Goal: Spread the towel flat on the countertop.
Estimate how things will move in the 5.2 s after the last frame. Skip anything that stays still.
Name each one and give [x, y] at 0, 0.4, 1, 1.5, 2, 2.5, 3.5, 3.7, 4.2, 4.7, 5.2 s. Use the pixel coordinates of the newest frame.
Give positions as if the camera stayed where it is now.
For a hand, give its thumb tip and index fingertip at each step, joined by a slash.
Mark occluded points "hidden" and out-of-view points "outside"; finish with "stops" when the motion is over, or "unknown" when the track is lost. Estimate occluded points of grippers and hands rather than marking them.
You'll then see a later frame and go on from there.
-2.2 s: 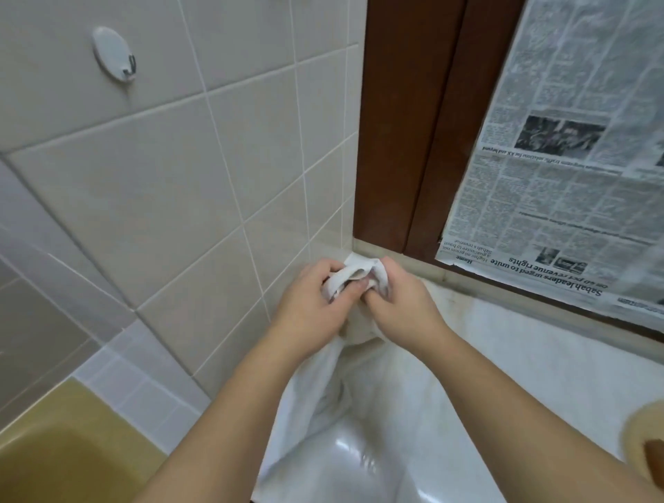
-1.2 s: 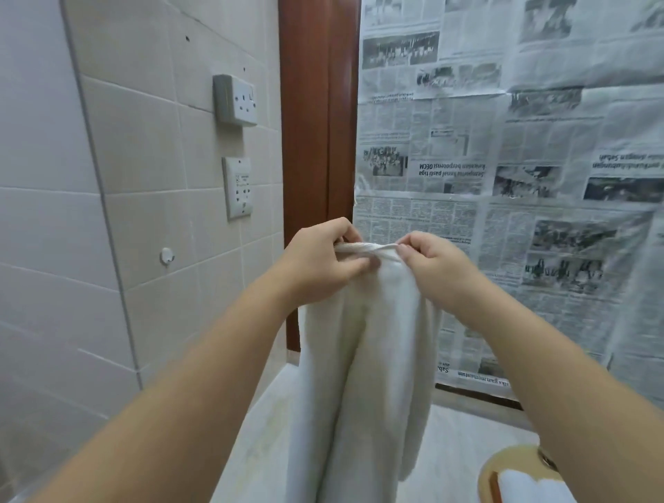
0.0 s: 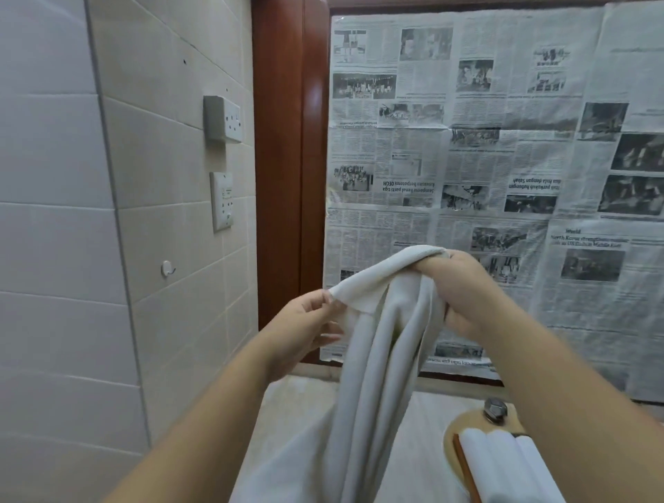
white towel: [373, 379] [349, 453] outside [392, 448] [454, 423] outside outside outside outside [361, 502] [360, 473]
left hand: [349, 303]/[349, 313] [379, 301]/[374, 316] [391, 374]/[371, 378] [353, 312]/[331, 332] [401, 232]/[362, 247] [362, 431]/[311, 415] [255, 459]/[252, 461] [250, 441]/[252, 446] [266, 410]/[267, 415] [281, 388]/[274, 392] [291, 384]/[284, 387]
right hand: [406, 266]/[395, 268] [369, 359]/[375, 300] [381, 394]/[385, 397] [438, 333]/[452, 333] [513, 266]/[507, 269] [525, 415]/[506, 416] [479, 452]/[481, 463] [475, 453]/[471, 455] [462, 424]/[463, 429] [435, 406]/[435, 412] [427, 407]/[428, 415]

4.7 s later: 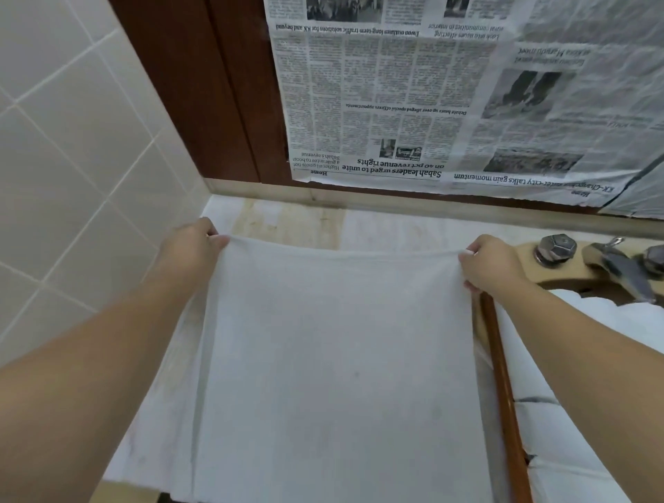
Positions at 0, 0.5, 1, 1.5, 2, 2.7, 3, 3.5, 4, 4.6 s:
white towel: [342, 379] [347, 326] [350, 300] [338, 304] [331, 327] [305, 337] [302, 346] [296, 358] [300, 362] [311, 344]
left hand: [225, 235]/[215, 242] [254, 215]/[245, 219] [265, 197]/[246, 208] [258, 264]/[237, 260] [221, 368]/[212, 368] [177, 407]/[176, 387] [177, 424]/[178, 418] [137, 463]/[137, 453] [116, 502]/[112, 486] [270, 363]/[220, 338]
right hand: [467, 254]/[465, 262] [450, 242]/[449, 252] [451, 222]/[455, 228] [359, 244]/[364, 230] [278, 291]/[242, 278] [258, 302]/[230, 280] [257, 304]/[229, 283] [255, 307]/[228, 284] [256, 307]/[225, 285] [239, 262]/[242, 241]

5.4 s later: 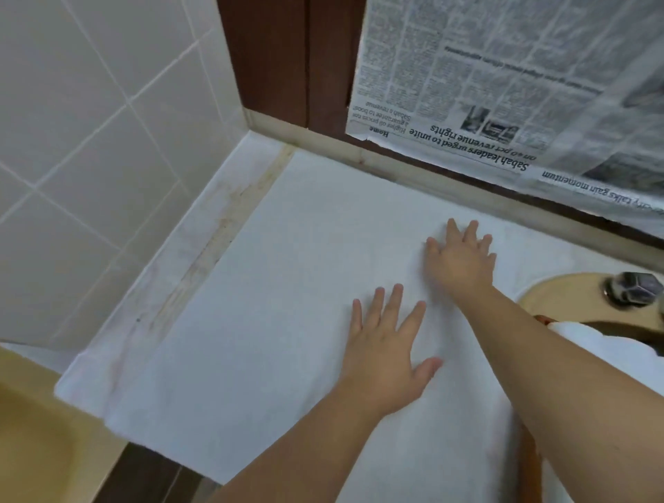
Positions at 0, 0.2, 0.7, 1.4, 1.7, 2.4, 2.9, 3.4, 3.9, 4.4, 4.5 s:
white towel: [316, 327] [320, 330] [320, 329] [330, 317] [314, 314] [270, 281] [285, 285] [330, 318] [329, 314] [328, 310] [324, 310]
left hand: [437, 357]/[420, 301] [449, 378]/[433, 321] [499, 395]/[466, 373] [477, 407]/[484, 400] [467, 353]/[456, 347] [270, 271]/[277, 290] [256, 281]/[249, 289] [290, 307]/[285, 313] [286, 320]/[279, 323] [259, 310]/[258, 319] [256, 307]/[256, 315]
right hand: [433, 242]/[452, 226] [445, 246]/[461, 228] [500, 251]/[521, 247] [508, 257]/[514, 260] [502, 238]/[511, 240] [339, 168]/[339, 167] [311, 197]/[318, 193] [379, 207]/[385, 196] [379, 195]/[379, 194] [373, 181]/[377, 182] [371, 181]/[376, 182]

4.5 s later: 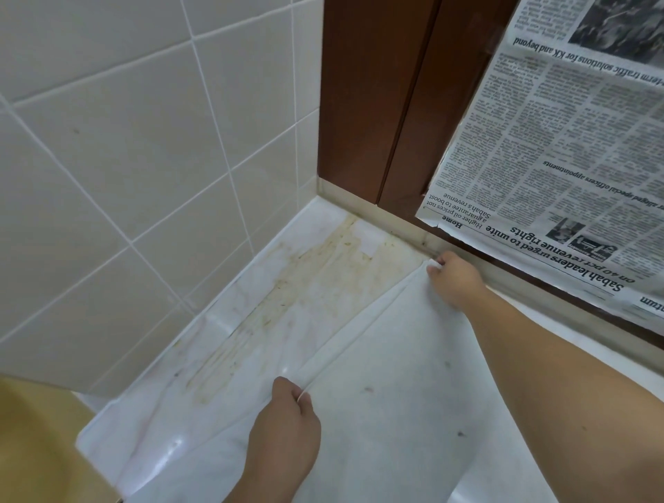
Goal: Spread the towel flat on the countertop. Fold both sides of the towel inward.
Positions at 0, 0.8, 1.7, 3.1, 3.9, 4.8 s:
white towel: [368, 404] [346, 429] [330, 460] [348, 433] [333, 427] [344, 415]
left hand: [300, 390]/[299, 400] [302, 435]/[303, 422] outside [265, 392]/[260, 410] [297, 408]/[295, 382] [379, 428]/[326, 368]
right hand: [434, 265]/[438, 266] [434, 282]/[429, 274] [429, 296]/[427, 274] [445, 266]/[447, 273] [432, 269]/[440, 271] [353, 351]/[341, 321]

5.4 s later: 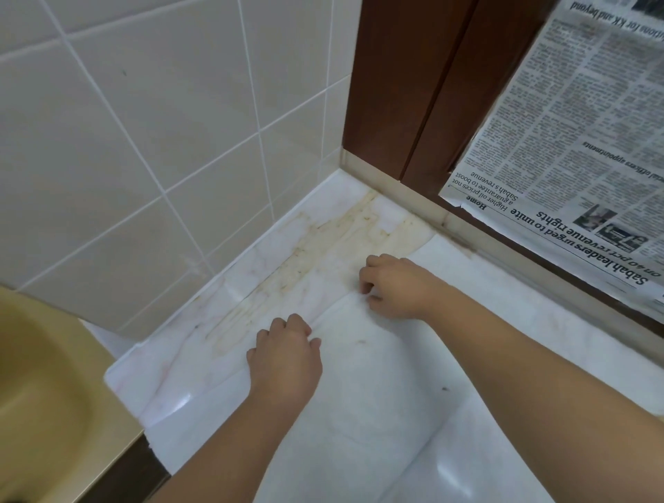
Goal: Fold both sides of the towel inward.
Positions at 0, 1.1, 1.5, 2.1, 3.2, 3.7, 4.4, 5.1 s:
white towel: [342, 389] [329, 385] [346, 385] [346, 372] [337, 386] [337, 390] [346, 382] [344, 381]
left hand: [314, 332]/[305, 326] [380, 373]/[339, 342] [406, 410]/[339, 342] [375, 378]/[335, 334] [323, 334]/[315, 334] [334, 360]/[325, 346] [329, 331]/[316, 325] [320, 315]/[313, 323]
right hand: [374, 297]/[367, 292] [368, 298]/[364, 291] [404, 344]/[400, 303] [390, 330]/[387, 291] [383, 297]/[362, 275] [386, 310]/[384, 305] [412, 360]/[451, 341] [409, 310]/[396, 278]

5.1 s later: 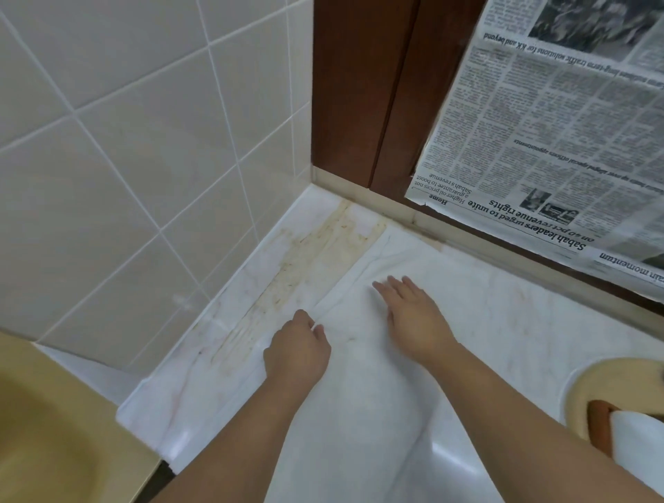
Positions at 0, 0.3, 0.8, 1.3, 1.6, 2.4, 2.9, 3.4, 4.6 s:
white towel: [348, 379] [350, 372] [349, 370] [347, 367] [346, 369] [348, 367] [338, 374] [330, 383] [342, 370]
left hand: [316, 321]/[310, 330] [316, 323]/[310, 331] [308, 322]/[303, 334] [302, 320]/[299, 334] [303, 322]/[296, 332] [297, 323]/[291, 336] [305, 322]/[294, 333] [285, 341]/[278, 351] [280, 346]/[275, 352]
right hand: [395, 304]/[379, 277] [408, 247]/[403, 240] [399, 232]/[404, 235] [397, 226]/[402, 227] [395, 231]/[399, 234] [419, 268]/[430, 252] [335, 298]/[330, 269] [332, 318]/[318, 308] [344, 267]/[353, 256]

